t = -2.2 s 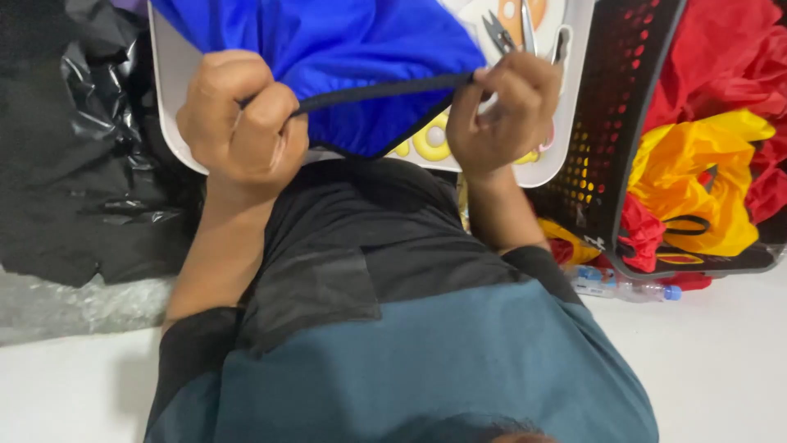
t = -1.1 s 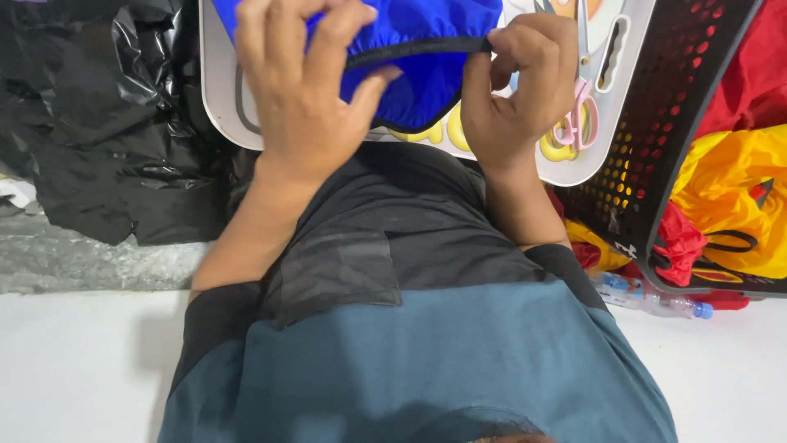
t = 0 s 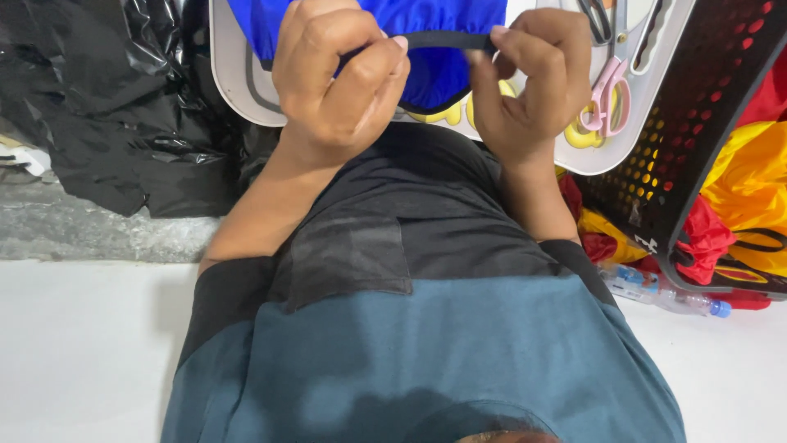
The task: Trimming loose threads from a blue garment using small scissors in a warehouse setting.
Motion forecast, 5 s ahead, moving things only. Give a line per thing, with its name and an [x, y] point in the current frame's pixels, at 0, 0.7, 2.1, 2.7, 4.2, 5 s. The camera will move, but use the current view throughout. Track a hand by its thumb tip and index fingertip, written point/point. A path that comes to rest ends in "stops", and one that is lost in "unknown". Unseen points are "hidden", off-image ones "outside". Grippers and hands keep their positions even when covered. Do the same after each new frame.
blue garment with black trim: [412, 31] [408, 37] outside outside outside outside
left hand: [394, 25]/[400, 49] [385, 28]/[394, 52] [405, 42]/[421, 63] [430, 59]/[443, 69] [423, 53]/[439, 70] [355, 43]/[377, 64]
right hand: [476, 41]/[500, 36] [501, 40]/[505, 58] [486, 51]/[497, 46] [470, 57]/[473, 58] [483, 77]/[494, 68] [496, 61]/[503, 70]

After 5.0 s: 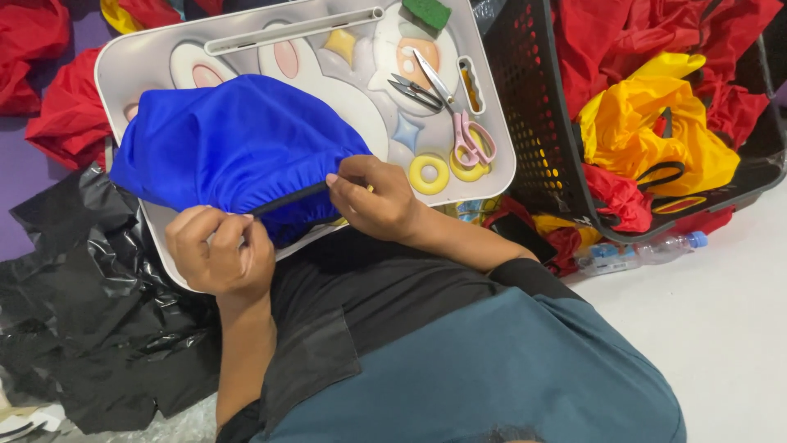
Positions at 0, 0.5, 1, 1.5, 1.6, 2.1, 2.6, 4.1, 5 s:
blue garment with black trim: [240, 148] [247, 149] [229, 157] [217, 186] [221, 183] [222, 191] [238, 190] [227, 187] [223, 185]
left hand: [234, 213]/[248, 222] [335, 232]/[320, 234] [213, 197]/[242, 190] [179, 211]/[223, 183] [190, 205]/[227, 178] [196, 216]/[227, 203] [221, 205]/[252, 192] [249, 191]/[270, 232] [236, 203]/[253, 215]
right hand: [332, 176]/[336, 181] [326, 163]/[321, 153] [328, 160]/[338, 167] [315, 160]/[310, 158] [314, 161]/[306, 155] [334, 150]/[332, 157] [314, 165]/[314, 163] [308, 175]/[304, 176] [297, 177]/[295, 181]

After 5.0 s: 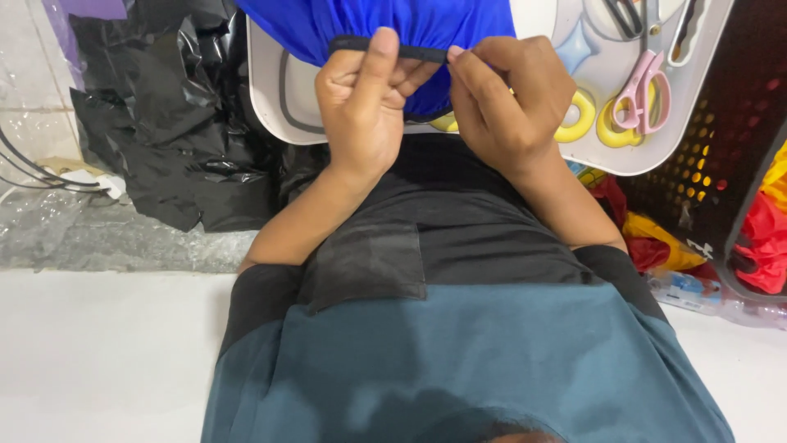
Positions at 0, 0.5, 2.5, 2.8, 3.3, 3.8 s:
blue garment with black trim: [375, 18] [396, 0] [432, 57] [413, 43] [428, 42] [391, 51]
left hand: [383, 48]/[393, 74] [381, 45]/[398, 72] [184, 24]/outside [274, 75]/outside [416, 48]/[412, 55] [344, 71]/[343, 91]
right hand: [457, 50]/[456, 53] [465, 64]/[467, 43] [637, 33]/[644, 22] [585, 25]/[598, 15] [524, 52]/[531, 53] [536, 59]/[540, 77]

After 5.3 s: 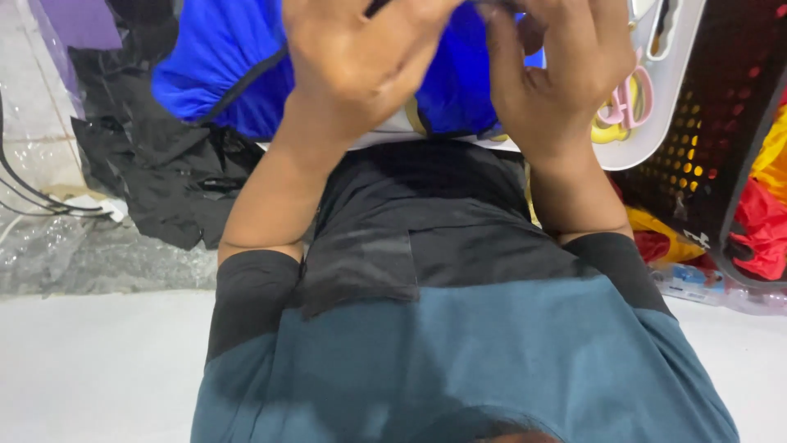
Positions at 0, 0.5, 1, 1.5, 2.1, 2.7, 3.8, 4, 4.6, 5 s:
blue garment with black trim: [277, 68] [415, 29] [404, 39] [386, 44] [392, 35] [395, 35] [416, 22] [419, 11] [419, 1] outside
left hand: [439, 6]/outside [386, 17]/[388, 21] [380, 25]/[365, 18] [443, 37]/[411, 7] [396, 33]/[378, 41] [409, 42]/[382, 41] [419, 45]/[408, 39] [418, 46]/[411, 41] [432, 41]/[438, 36] [445, 46]/[427, 31]
right hand: [498, 6]/[516, 1] [550, 14]/[564, 11] [546, 23]/[561, 15] [540, 4]/outside [528, 15]/[541, 14] [495, 19]/[511, 16] [469, 32]/[492, 22] [471, 31]/[491, 16] [472, 37]/[485, 19] [480, 38]/[485, 26]

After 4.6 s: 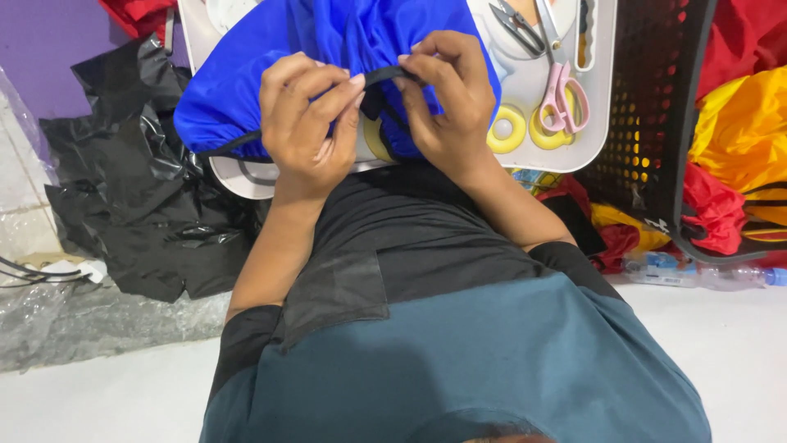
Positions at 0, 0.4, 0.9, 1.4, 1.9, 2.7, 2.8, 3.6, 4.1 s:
blue garment with black trim: [344, 55] [353, 36] [353, 43] [335, 43] [350, 74] [358, 50] [358, 47] [361, 53] [367, 52]
left hand: [362, 87]/[364, 82] [374, 89]/[353, 80] [362, 90]/[344, 93] [373, 93]/[363, 84] [366, 91]/[353, 97] [374, 93]/[364, 87] [368, 99]/[364, 88] [391, 121]/[376, 107] [377, 113]/[366, 112]
right hand: [401, 76]/[405, 61] [407, 76]/[406, 67] [421, 65]/[418, 55] [401, 78]/[403, 55] [423, 62]/[424, 63] [412, 78]/[410, 62] [418, 75]/[417, 62] [426, 83]/[428, 62] [412, 81]/[416, 80]

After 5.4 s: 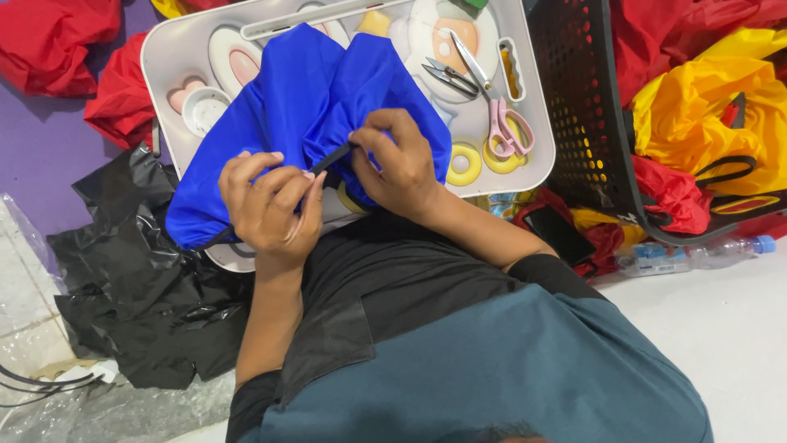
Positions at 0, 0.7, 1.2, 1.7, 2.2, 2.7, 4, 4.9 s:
blue garment with black trim: [310, 123] [313, 120] [312, 120] [311, 118] [323, 102] [273, 163] [304, 147] [282, 185]
left hand: [316, 166]/[309, 181] [324, 169]/[322, 177] [335, 172]/[321, 171] [319, 172]/[311, 171] [283, 192]/[278, 182] [316, 175]/[282, 170] [292, 177]/[283, 166] [297, 181]/[280, 168]
right hand: [358, 144]/[355, 131] [341, 154]/[338, 150] [344, 146]/[351, 154] [360, 119]/[366, 126] [286, 129]/[270, 120] [343, 136]/[335, 123] [349, 164]/[348, 140] [445, 93]/[443, 80]

